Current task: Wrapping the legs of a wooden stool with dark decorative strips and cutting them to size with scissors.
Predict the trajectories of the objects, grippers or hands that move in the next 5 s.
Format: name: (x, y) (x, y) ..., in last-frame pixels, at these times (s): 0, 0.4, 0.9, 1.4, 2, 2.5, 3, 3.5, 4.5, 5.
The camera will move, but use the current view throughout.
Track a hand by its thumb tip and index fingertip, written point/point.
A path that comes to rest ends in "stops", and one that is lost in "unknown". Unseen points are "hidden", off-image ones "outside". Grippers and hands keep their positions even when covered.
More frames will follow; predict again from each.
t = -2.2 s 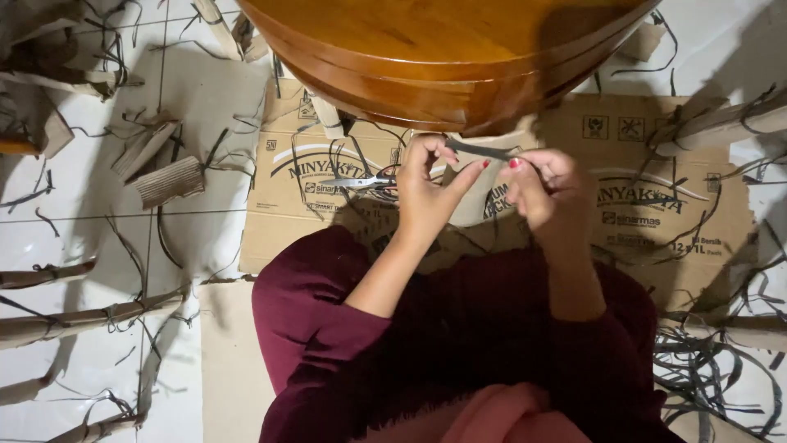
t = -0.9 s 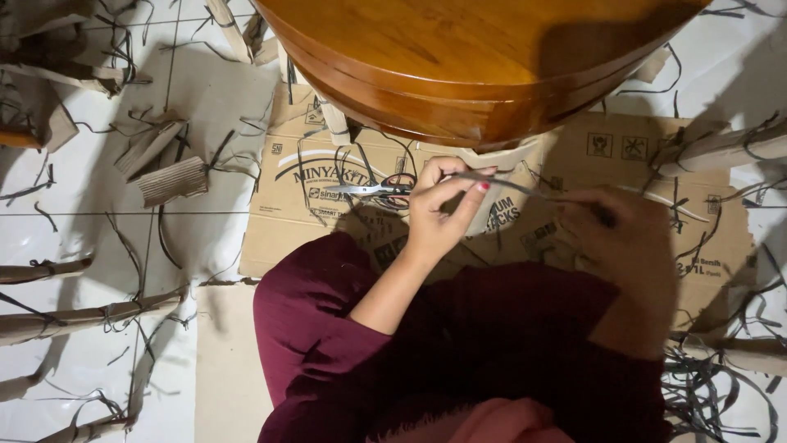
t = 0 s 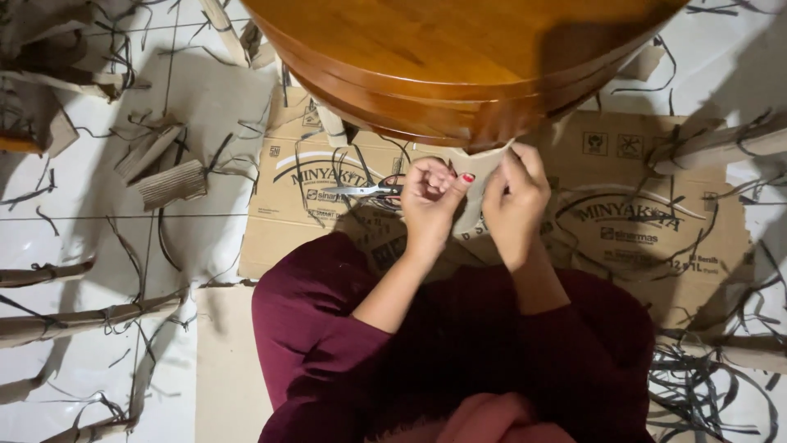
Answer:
dark plastic strip: (507, 150) (518, 147) (426, 174) (427, 185) (445, 159) (455, 173) (475, 189) (497, 189) (497, 182) (482, 191)
cardboard leg wrap: (477, 194) (475, 187) (474, 186) (478, 205) (472, 194) (460, 203) (472, 187) (479, 193) stops
left hand: (467, 175)/(443, 172) (455, 157)/(441, 129) (453, 148)/(449, 144) (461, 155)/(451, 153) (431, 169)/(437, 149) (449, 192)/(455, 192) (461, 213)/(464, 219) (482, 195)/(496, 185) (474, 180)/(478, 176) (473, 186)/(485, 187)
right hand: (506, 156)/(494, 153) (511, 151)/(517, 161) (513, 150)/(517, 158) (497, 194)/(507, 157) (500, 161)/(508, 163) (463, 167)/(485, 171) (477, 174)/(488, 176) (511, 196)/(505, 185) (493, 204)/(513, 200) (471, 208)/(476, 203)

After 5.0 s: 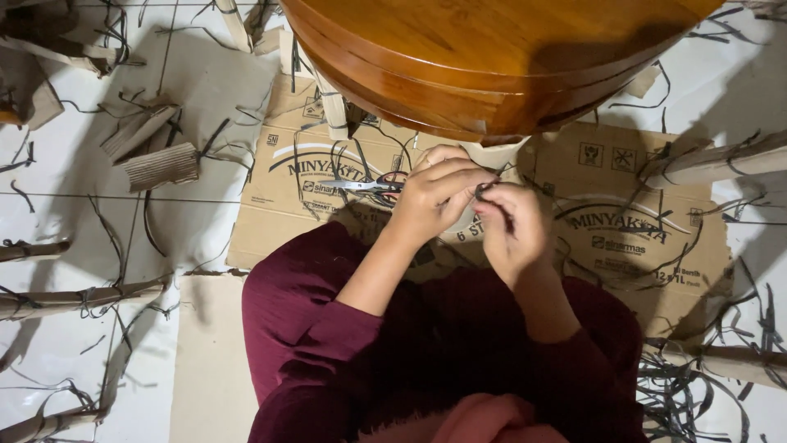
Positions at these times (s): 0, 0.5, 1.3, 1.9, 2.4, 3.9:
dark plastic strip: (489, 185) (471, 177) (475, 175) (463, 167) (475, 185) (469, 167)
left hand: (481, 179)/(492, 180) (479, 175)/(487, 171) (469, 183)/(456, 160) (461, 180)/(467, 177) (454, 184)/(458, 181) (434, 157)/(442, 161)
right hand: (477, 201)/(482, 196) (487, 185)/(479, 182) (489, 180)/(483, 183) (479, 183)/(473, 179) (487, 199)/(491, 195) (496, 182)/(499, 193)

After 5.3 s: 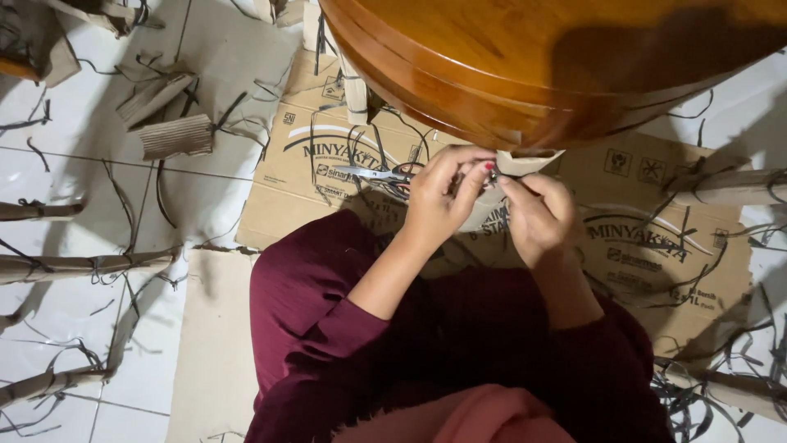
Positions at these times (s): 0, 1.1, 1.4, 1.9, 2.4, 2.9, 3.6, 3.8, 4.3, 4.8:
left hand: (486, 164)/(491, 153) (485, 181)/(450, 142) (491, 185)/(461, 145) (476, 189)/(470, 186) (493, 181)/(490, 168) (485, 160)/(485, 154) (441, 287)/(436, 253) (452, 284)/(439, 284) (445, 276)/(433, 284) (414, 251)/(403, 256)
right hand: (509, 186)/(497, 180) (502, 176)/(493, 180) (502, 181)/(495, 183) (501, 181)/(493, 182) (500, 180)/(497, 179) (533, 175)/(547, 193) (502, 256)/(502, 227) (477, 264)/(478, 248) (447, 233)/(448, 237) (415, 237)/(425, 234)

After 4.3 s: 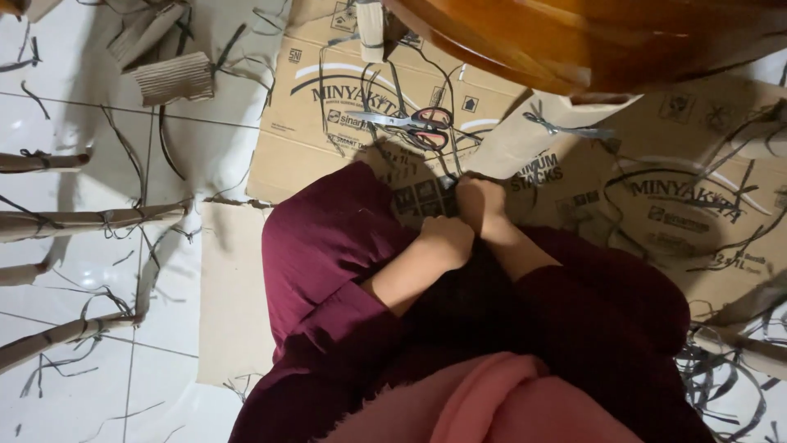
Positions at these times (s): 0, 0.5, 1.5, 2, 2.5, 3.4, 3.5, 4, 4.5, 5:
dark plastic strip: hidden (443, 186) (444, 157) (499, 180) (558, 153) (445, 104) (442, 114) (457, 153) (512, 184) (545, 161)
left hand: (467, 241)/(453, 248) (436, 216)/(423, 221) (488, 178)/(487, 165) (481, 169)/(480, 157) (466, 166)/(472, 144) (447, 101)/(459, 93) (439, 108)/(450, 100) (445, 142)/(462, 144) (510, 190)/(523, 188) (529, 168)/(531, 159)
right hand: (469, 192)/(470, 195) (436, 199)/(446, 195) (493, 209)/(495, 178) (534, 186)/(528, 184) (675, 157)/(675, 148) (568, 119)/(557, 118) (555, 144)/(544, 137) (531, 153)/(535, 152) (531, 174)/(529, 166) (568, 175)/(571, 166)

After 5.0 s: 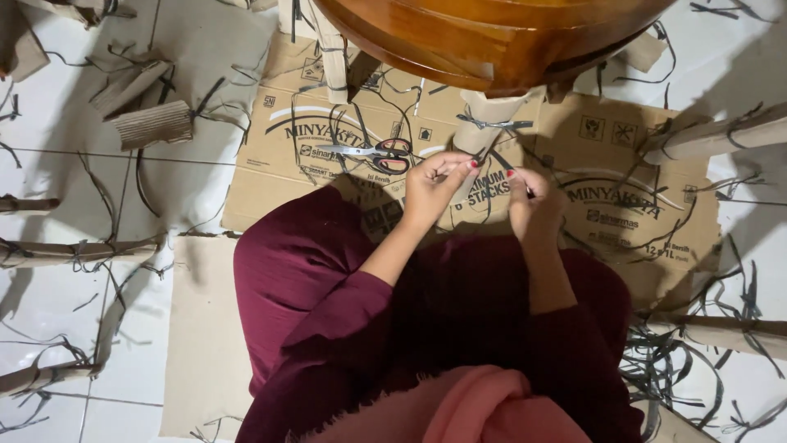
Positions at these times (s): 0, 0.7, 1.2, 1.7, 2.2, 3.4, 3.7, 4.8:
dark plastic strip: (489, 161) (478, 179) (468, 183) (470, 170) (470, 167) (463, 153) (464, 158) (464, 165)
left hand: (475, 163)/(476, 155) (480, 174)/(480, 178) (475, 195)/(472, 187) (466, 180)/(461, 192) (460, 164)/(464, 175) (455, 150)/(457, 152) (459, 158)/(460, 150) (452, 164)/(457, 183)
right hand: (512, 176)/(513, 169) (475, 187)/(475, 183) (474, 181)/(466, 174) (468, 177)/(471, 183) (469, 176)/(480, 160) (478, 171)/(461, 164) (476, 175)/(463, 169) (480, 180)/(468, 186)

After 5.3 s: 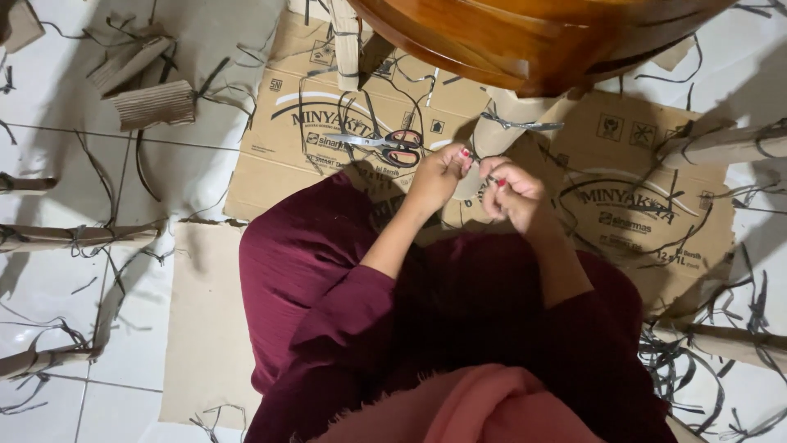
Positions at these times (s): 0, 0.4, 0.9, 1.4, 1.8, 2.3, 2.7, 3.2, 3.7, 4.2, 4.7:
left hand: (464, 151)/(468, 171) (451, 152)/(457, 171) (455, 157)/(467, 177) (461, 172)/(482, 166) (478, 173)/(484, 172) (478, 166)/(476, 168) (467, 159)/(460, 127) (470, 166)/(450, 129) (470, 167)/(449, 134) (467, 168)/(446, 149) (463, 156)/(439, 154)
right hand: (503, 180)/(495, 191) (515, 169)/(509, 189) (511, 177)/(503, 185) (490, 186)/(486, 191) (480, 188)/(471, 189) (483, 174)/(490, 161) (482, 167)/(476, 165) (485, 167)/(480, 162) (483, 171)/(478, 168) (475, 174)/(475, 164) (500, 157)/(513, 167)

